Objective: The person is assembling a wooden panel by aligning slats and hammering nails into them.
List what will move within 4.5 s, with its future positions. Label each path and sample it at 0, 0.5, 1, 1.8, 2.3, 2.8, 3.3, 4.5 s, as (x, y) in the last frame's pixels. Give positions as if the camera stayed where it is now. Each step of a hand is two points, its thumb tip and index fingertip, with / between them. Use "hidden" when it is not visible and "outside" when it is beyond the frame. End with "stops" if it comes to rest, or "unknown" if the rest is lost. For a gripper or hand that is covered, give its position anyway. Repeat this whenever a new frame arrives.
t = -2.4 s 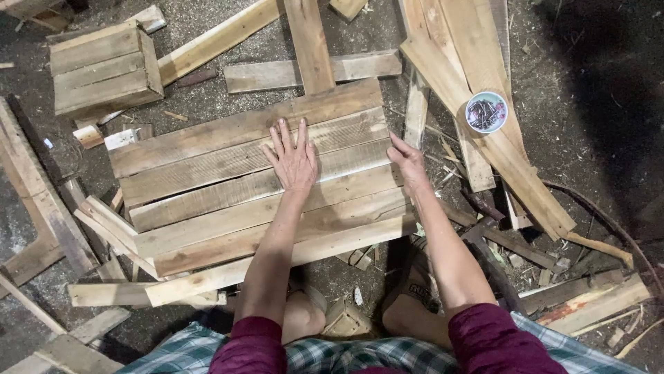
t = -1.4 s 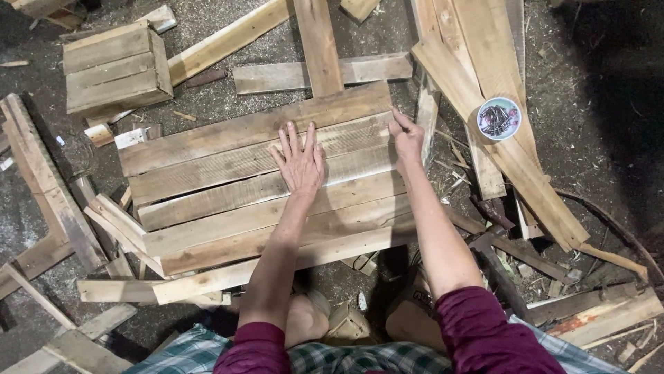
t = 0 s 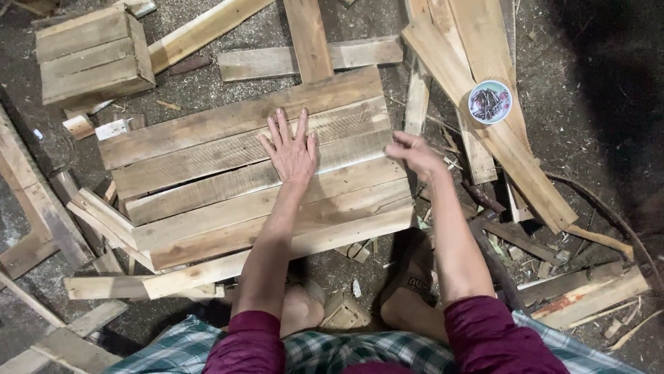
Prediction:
right hand: (385, 147)/(390, 131) (389, 140)/(384, 141) (391, 139)/(386, 145) (374, 142)/(391, 134) (383, 143)/(386, 138) (399, 114)/(397, 120) (416, 129)/(403, 132) (322, 130)/(322, 101)

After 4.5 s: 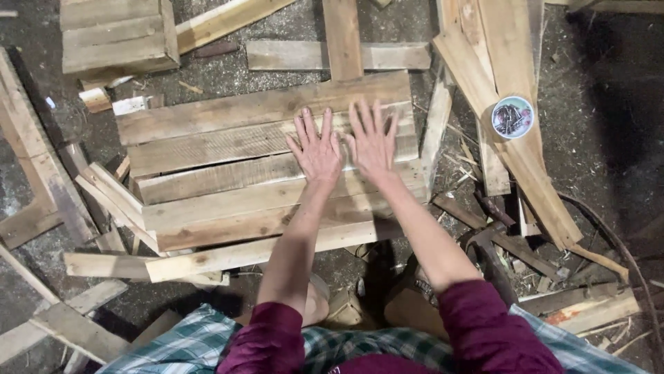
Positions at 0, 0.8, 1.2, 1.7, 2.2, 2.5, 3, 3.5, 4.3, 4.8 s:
right hand: (346, 132)/(349, 103) (340, 137)/(342, 111) (408, 122)/(416, 125) (408, 127)/(404, 129) (412, 124)/(408, 127) (413, 125)/(408, 131) (435, 127)/(418, 135) (402, 162)/(408, 142) (407, 151)/(408, 154) (409, 151)/(411, 153)

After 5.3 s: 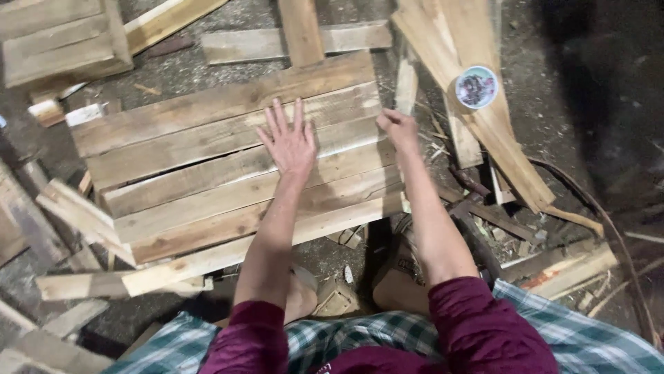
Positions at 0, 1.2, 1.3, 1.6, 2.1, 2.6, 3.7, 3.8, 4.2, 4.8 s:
right hand: (377, 116)/(383, 109) (468, 86)/(476, 85) (464, 87)/(472, 85) (477, 87)/(476, 83) (479, 87)/(475, 81) (479, 84)/(472, 83) (479, 79)/(481, 74) (478, 78)/(475, 82) (493, 76)/(492, 70) (487, 78)/(489, 68)

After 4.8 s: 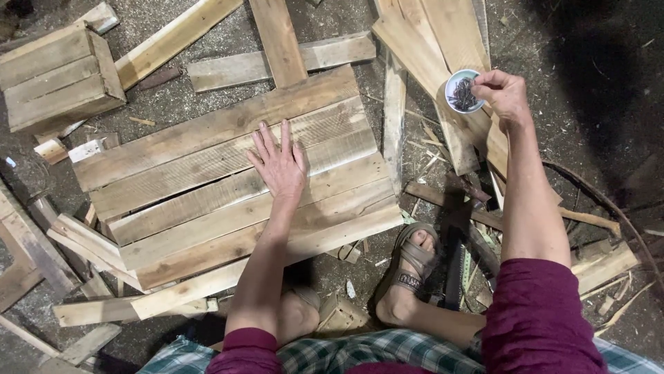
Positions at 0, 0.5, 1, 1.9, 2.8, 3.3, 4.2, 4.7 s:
hammer with dark handle: (481, 247) (481, 247) (481, 247) (481, 247) (481, 247) (484, 281) (326, 190) (330, 180)
small metal nail: (471, 83) (464, 81) (320, 120) (295, 132) (295, 141) stops
left hand: (297, 144)/(284, 121) (296, 145)/(286, 121) (300, 147)/(285, 125) (302, 146)/(296, 135) (303, 139)/(298, 140) stops
right hand: (473, 90)/(475, 81) (466, 79)/(467, 57) (323, 126)/(320, 119) (298, 135)/(296, 132) (464, 184)/(476, 182) (456, 240)/(472, 232) (304, 142)/(310, 137) (305, 144)/(306, 142)

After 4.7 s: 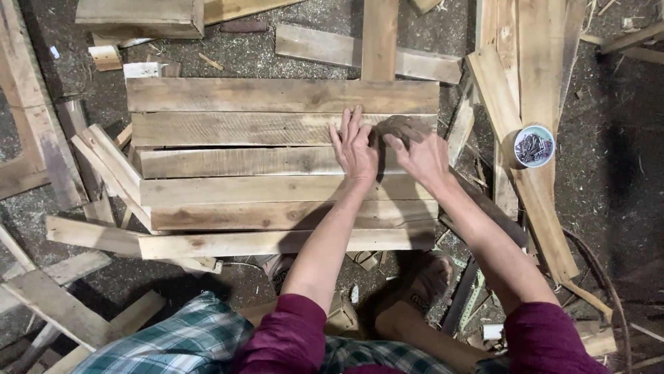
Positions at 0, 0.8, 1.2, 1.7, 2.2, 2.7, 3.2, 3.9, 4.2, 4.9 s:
left hand: (376, 135)/(371, 132) (379, 137)/(371, 126) (378, 133)/(371, 129) (377, 134)/(369, 128) (374, 137)/(369, 130) (365, 136)/(369, 109) (368, 133)/(369, 109) (366, 135)/(366, 111) stops
right hand: (388, 136)/(389, 135) (386, 126)/(386, 128) (387, 125)/(389, 124) (383, 128)/(389, 123) (392, 114)/(398, 112) (387, 127)/(395, 122) (392, 117)/(394, 113) (382, 120)/(392, 116) (375, 123)/(383, 116) (379, 128)/(383, 120)

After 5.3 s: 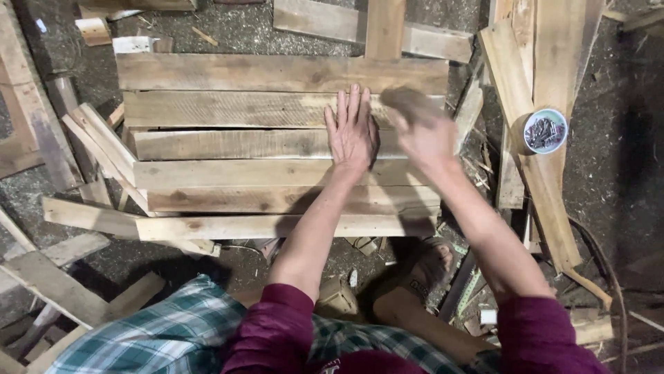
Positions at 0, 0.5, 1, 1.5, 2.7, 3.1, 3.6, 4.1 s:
hammer with dark handle: (460, 171) (448, 172) (454, 170) (461, 172) (480, 170) (515, 182) (491, 255) (480, 261)
left hand: (370, 118)/(367, 89) (367, 124)/(365, 92) (368, 121)/(366, 92) (368, 121)/(365, 92) (382, 124)/(386, 102) (384, 128)/(388, 108) (380, 132)/(384, 108) (367, 127)/(359, 100)
right hand: (383, 108)/(385, 100) (378, 120)/(392, 112) (380, 106)/(391, 98) (400, 107)/(396, 103) (431, 96)/(455, 94) (463, 124)/(452, 128) (482, 184)/(477, 209) (456, 118)/(465, 119)

